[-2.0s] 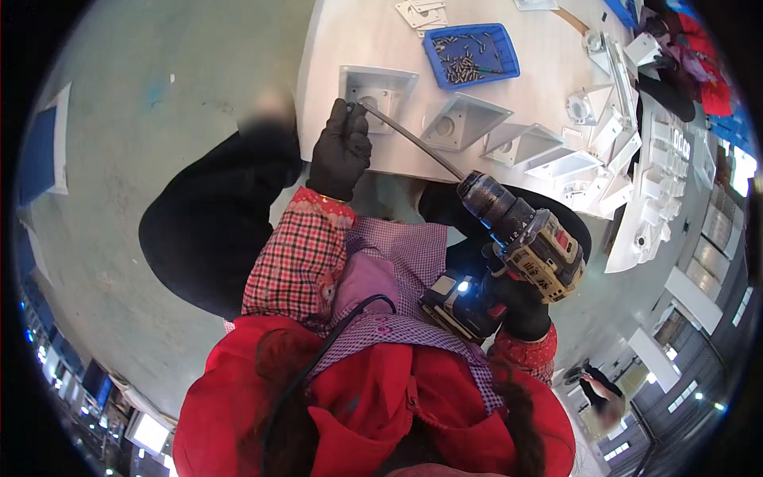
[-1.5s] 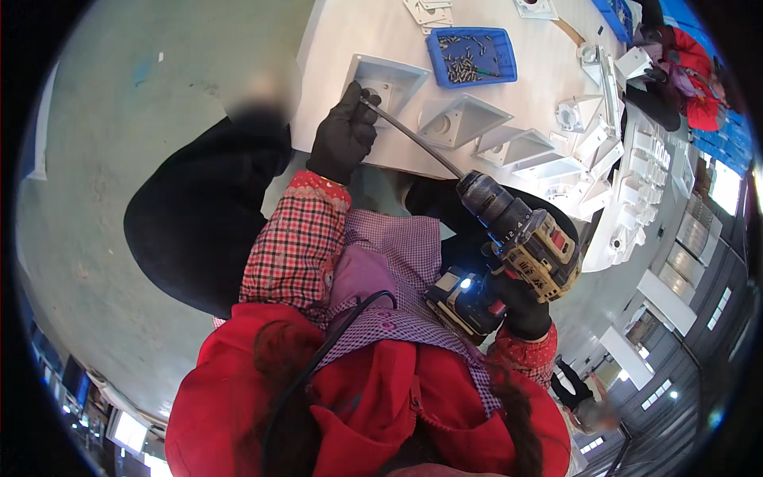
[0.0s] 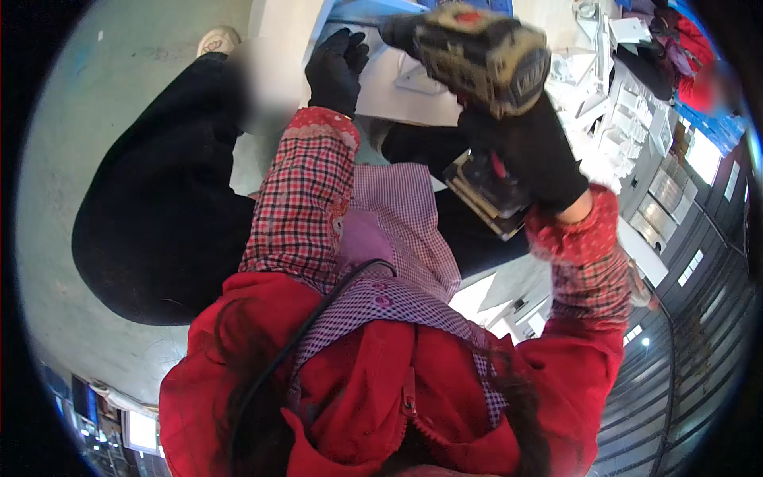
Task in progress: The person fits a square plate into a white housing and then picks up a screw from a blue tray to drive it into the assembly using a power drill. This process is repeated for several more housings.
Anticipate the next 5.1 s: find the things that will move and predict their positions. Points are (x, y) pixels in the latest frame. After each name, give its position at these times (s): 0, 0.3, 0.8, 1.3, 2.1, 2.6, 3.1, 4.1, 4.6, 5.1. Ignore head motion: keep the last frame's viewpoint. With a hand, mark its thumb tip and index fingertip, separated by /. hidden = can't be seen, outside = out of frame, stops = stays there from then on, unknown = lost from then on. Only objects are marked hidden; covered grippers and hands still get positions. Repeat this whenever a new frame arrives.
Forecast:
cordless power drill: (475, 66) (519, 109) (510, 141) (507, 139) (529, 117) (499, 95) (490, 92) (517, 68) (510, 58) (510, 54)
white housing: (353, 21) (347, 46) (361, 50) (355, 55) (343, 48) (352, 41) (349, 45) (361, 41) (363, 45) (367, 45)
left hand: (352, 37)/(355, 32) (327, 49)/(297, 48) (335, 37)/(306, 32) (334, 37)/(312, 30) (330, 39)/(314, 36) (337, 35)/(322, 29) (337, 35)/(318, 28) (341, 38)/(326, 31) stops
right hand: (472, 126)/(465, 95) (475, 84)/(463, 66) (461, 81)/(446, 66) (457, 79)/(444, 68) (523, 128)/(518, 114) (501, 170)/(507, 166) (490, 160)/(487, 157) (522, 128)/(522, 124) (511, 109)/(514, 101) (512, 110)/(513, 99)

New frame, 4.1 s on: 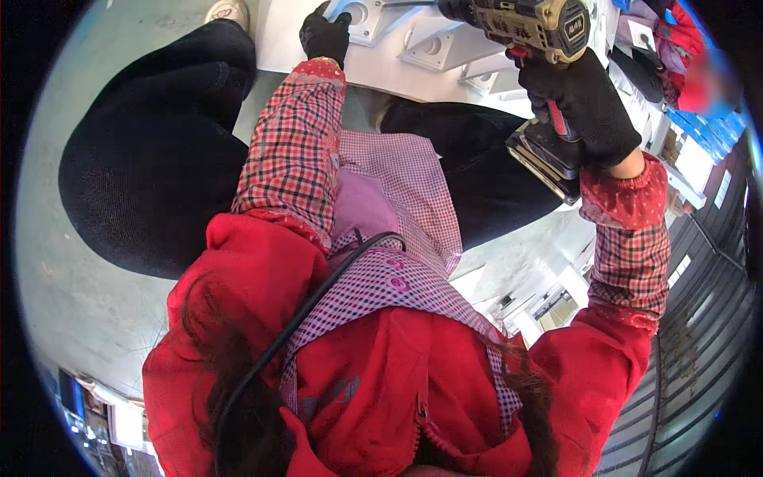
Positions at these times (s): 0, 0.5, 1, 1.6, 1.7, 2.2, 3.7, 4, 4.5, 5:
cordless power drill: (527, 33) (519, 26) (520, 22) (508, 18) (527, 24) (528, 28) (507, 19) (526, 22) (527, 20) (532, 24)
white housing: (367, 17) (369, 20) (373, 20) (360, 28) (377, 24) (383, 26) (366, 27) (378, 22) stops
right hand: (531, 87)/(530, 84) (521, 70)/(522, 65) (521, 70)/(522, 63) (515, 50)/(517, 54) (515, 66)/(519, 58) (517, 55)/(516, 59) (501, 41)/(490, 13) (512, 50)/(498, 22) (516, 45)/(499, 17) (521, 44)/(501, 16)

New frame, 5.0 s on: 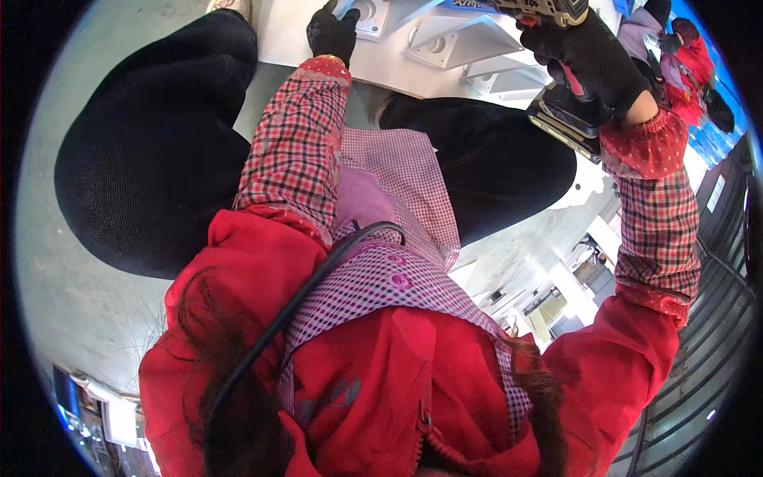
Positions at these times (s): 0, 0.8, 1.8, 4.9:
cordless power drill: (542, 17) (526, 14) (553, 35) hidden
left hand: (356, 12)/(339, 3) (358, 15)/(344, 6) (353, 23)/(337, 5) (352, 7)/outside
right hand: (530, 36)/(510, 7) (524, 35)/outside (558, 73)/(550, 46) unknown

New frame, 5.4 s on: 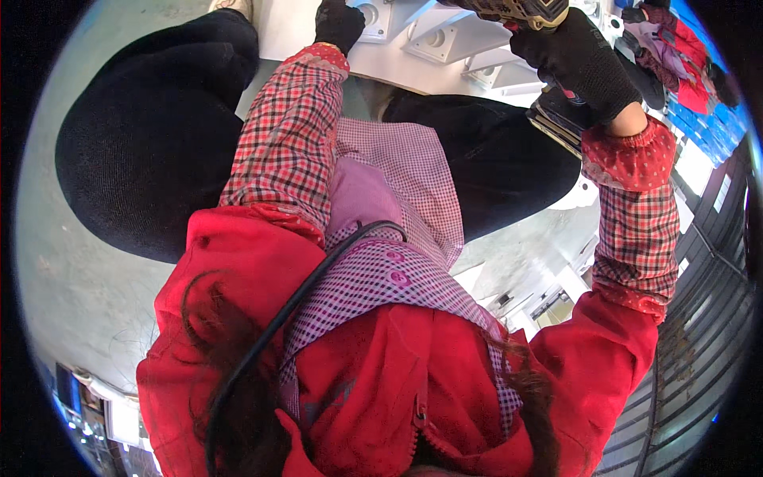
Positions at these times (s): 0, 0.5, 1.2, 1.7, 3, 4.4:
cordless power drill: hidden hidden hidden hidden (532, 21) (560, 144)
white housing: (381, 18) (383, 18) (386, 19) (385, 19) hidden (363, 1)

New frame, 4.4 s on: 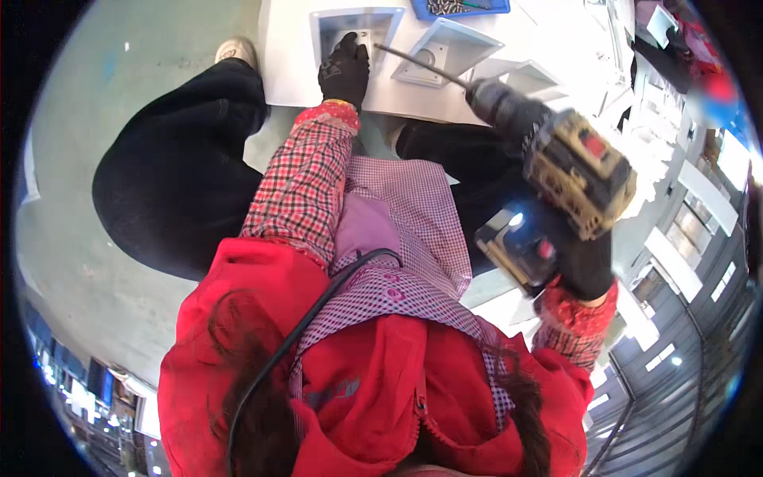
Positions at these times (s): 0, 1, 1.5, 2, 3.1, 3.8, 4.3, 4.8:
cordless power drill: (560, 167) (523, 211) (524, 210) (525, 209) (529, 198) (497, 226) (495, 230) (509, 217)
white housing: (356, 33) (315, 34) (327, 33) (325, 34) (347, 45) stops
left hand: (365, 47)/(354, 36) (350, 34)/(344, 30) (363, 36)/(356, 33) (362, 36)/(358, 32) outside outside outside outside
right hand: (532, 215)/(548, 173) (491, 243)/(495, 218) (490, 241)/(494, 215) (491, 241)/(495, 216) (498, 222)/(488, 204) (466, 252)/(466, 233) (479, 239)/(478, 220) (479, 241)/(477, 227)

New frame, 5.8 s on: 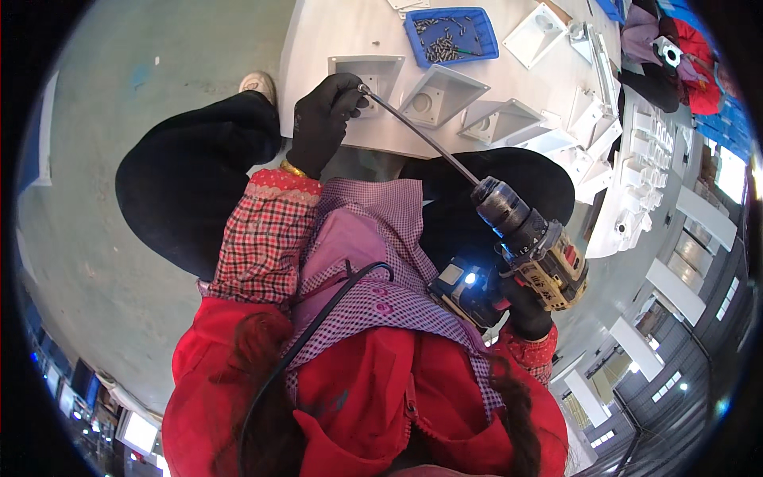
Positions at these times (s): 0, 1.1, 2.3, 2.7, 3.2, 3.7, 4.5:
cordless power drill: (536, 253) (522, 188) (442, 71) (430, 57) (449, 57) (453, 69) (456, 67)
white housing: (366, 79) (366, 79) (363, 84) (362, 87) (371, 85) (378, 92) hidden
left hand: (354, 91)/(359, 84) (370, 100)/(370, 93) (373, 108)/(368, 95) (378, 125)/(375, 103) (382, 127)/(377, 106) (386, 131)/(382, 108) unknown
right hand: (502, 282)/(508, 256) (503, 241)/(511, 198) (442, 105)/(448, 103) (427, 89)/(440, 85) (457, 107)/(452, 81) (463, 104)/(452, 80) (468, 103)/(470, 98)

